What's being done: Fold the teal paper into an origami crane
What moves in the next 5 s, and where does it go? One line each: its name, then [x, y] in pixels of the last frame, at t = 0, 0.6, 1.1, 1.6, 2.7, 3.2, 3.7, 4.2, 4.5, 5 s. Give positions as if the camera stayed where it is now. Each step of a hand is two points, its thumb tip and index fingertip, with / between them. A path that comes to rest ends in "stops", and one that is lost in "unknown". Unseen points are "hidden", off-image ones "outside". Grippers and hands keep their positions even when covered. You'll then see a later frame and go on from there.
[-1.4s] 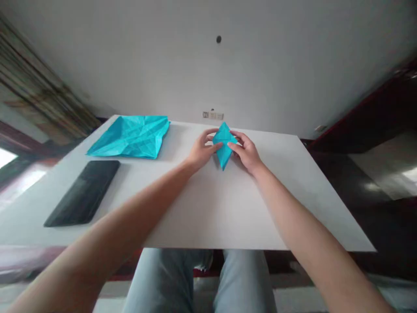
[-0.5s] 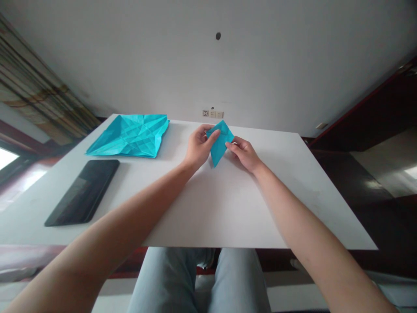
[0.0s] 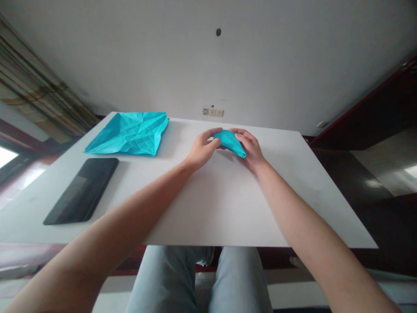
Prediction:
teal origami paper sheet: [229, 142] [237, 146] [225, 148] [218, 144] [221, 130] [218, 129] [227, 135] [227, 132] [228, 129] [233, 129]
left hand: [221, 140]/[223, 130] [235, 141]/[233, 144] [225, 144]/[226, 139] [221, 144]/[216, 137] [211, 120]/[209, 127] [206, 117]/[203, 124] [216, 124]/[211, 127] [206, 121]/[201, 124] [207, 122]/[198, 121] [214, 124]/[214, 129]
right hand: [232, 134]/[231, 131] [238, 127]/[233, 130] [224, 147]/[226, 132] [223, 140]/[225, 135] [232, 134]/[236, 132] [228, 140]/[234, 130] [234, 134]/[236, 136] [236, 132]/[239, 134] [237, 130]/[236, 129] [244, 125]/[245, 133]

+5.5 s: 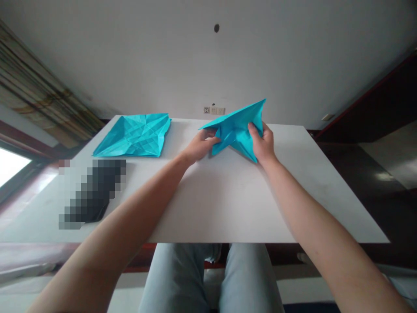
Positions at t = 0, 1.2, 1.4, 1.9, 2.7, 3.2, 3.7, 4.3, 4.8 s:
teal origami paper sheet: [236, 130] [212, 136] [215, 137] [211, 147] [205, 144] [214, 134] [230, 151] [234, 156] [231, 158]
left hand: [223, 138]/[219, 136] [193, 120]/[187, 134] [191, 123]/[185, 128] [222, 154]/[221, 146] [197, 135]/[184, 126] [195, 130]/[192, 137] [213, 144]/[204, 152] [216, 146]/[209, 154] [213, 142]/[209, 153]

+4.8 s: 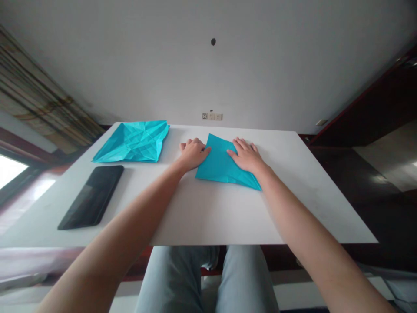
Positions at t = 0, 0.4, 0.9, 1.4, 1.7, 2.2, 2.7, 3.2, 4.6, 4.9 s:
teal origami paper sheet: [227, 163] [216, 152] [200, 132] [139, 141] [142, 139] [130, 145] [136, 141] [136, 139] [228, 140] [225, 142]
left hand: [209, 148]/[206, 158] [196, 136]/[198, 148] [172, 113]/[172, 132] [118, 125]/[103, 126] [150, 123]/[139, 120] [161, 133]/[143, 129] [129, 149]/[92, 142] [132, 149]/[106, 142] [206, 134]/[197, 138] [208, 137]/[203, 136]
right hand: [224, 151]/[228, 141] [215, 160]/[218, 146] [232, 148]/[236, 140] [229, 149]/[234, 142] stops

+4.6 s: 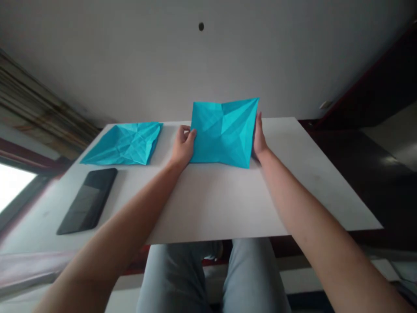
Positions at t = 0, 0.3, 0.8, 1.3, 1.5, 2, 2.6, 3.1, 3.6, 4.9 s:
teal origami paper sheet: [223, 133] [220, 135] [219, 132] [217, 138] [219, 143] [217, 164] [214, 130] [215, 144] [213, 138] [209, 130]
left hand: [200, 128]/[191, 134] [202, 132]/[197, 131] [203, 140]/[201, 129] [187, 123]/[194, 130] [186, 117]/[199, 132] [217, 152]/[212, 152] [207, 126]/[197, 132] [209, 133]/[207, 132] [207, 127]/[200, 133] [197, 121]/[193, 133]

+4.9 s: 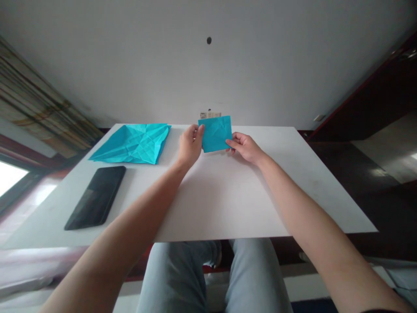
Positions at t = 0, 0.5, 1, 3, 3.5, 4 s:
teal origami paper sheet: [216, 134] [220, 134] [220, 138] [221, 149] stops
left hand: [205, 125]/[201, 136] [205, 137]/[209, 126] [206, 136]/[207, 127] [218, 144]/[211, 145] [220, 144]/[210, 146] [221, 143]/[214, 144]
right hand: [223, 141]/[226, 143] [229, 135]/[229, 126] [230, 135]/[226, 135] [228, 137]/[233, 143] [225, 142]/[226, 141] [223, 140]/[228, 142]

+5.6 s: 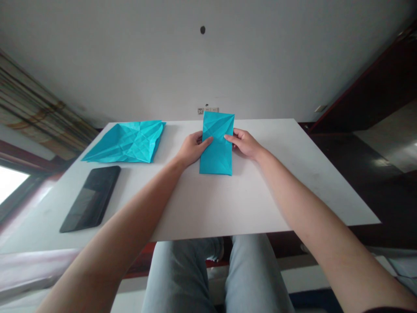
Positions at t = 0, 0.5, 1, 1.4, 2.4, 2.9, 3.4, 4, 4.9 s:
teal origami paper sheet: [217, 143] [217, 144] [218, 144] [218, 144] [218, 145] [218, 146] [217, 149] [213, 153] [211, 159]
right hand: [222, 137]/[223, 137] [222, 136]/[222, 137] [221, 137]/[223, 138] [221, 137]/[221, 138] [220, 138]/[222, 139] [220, 138]/[221, 139] [219, 141]/[219, 141] [220, 140]/[221, 141] [219, 147]/[218, 146]

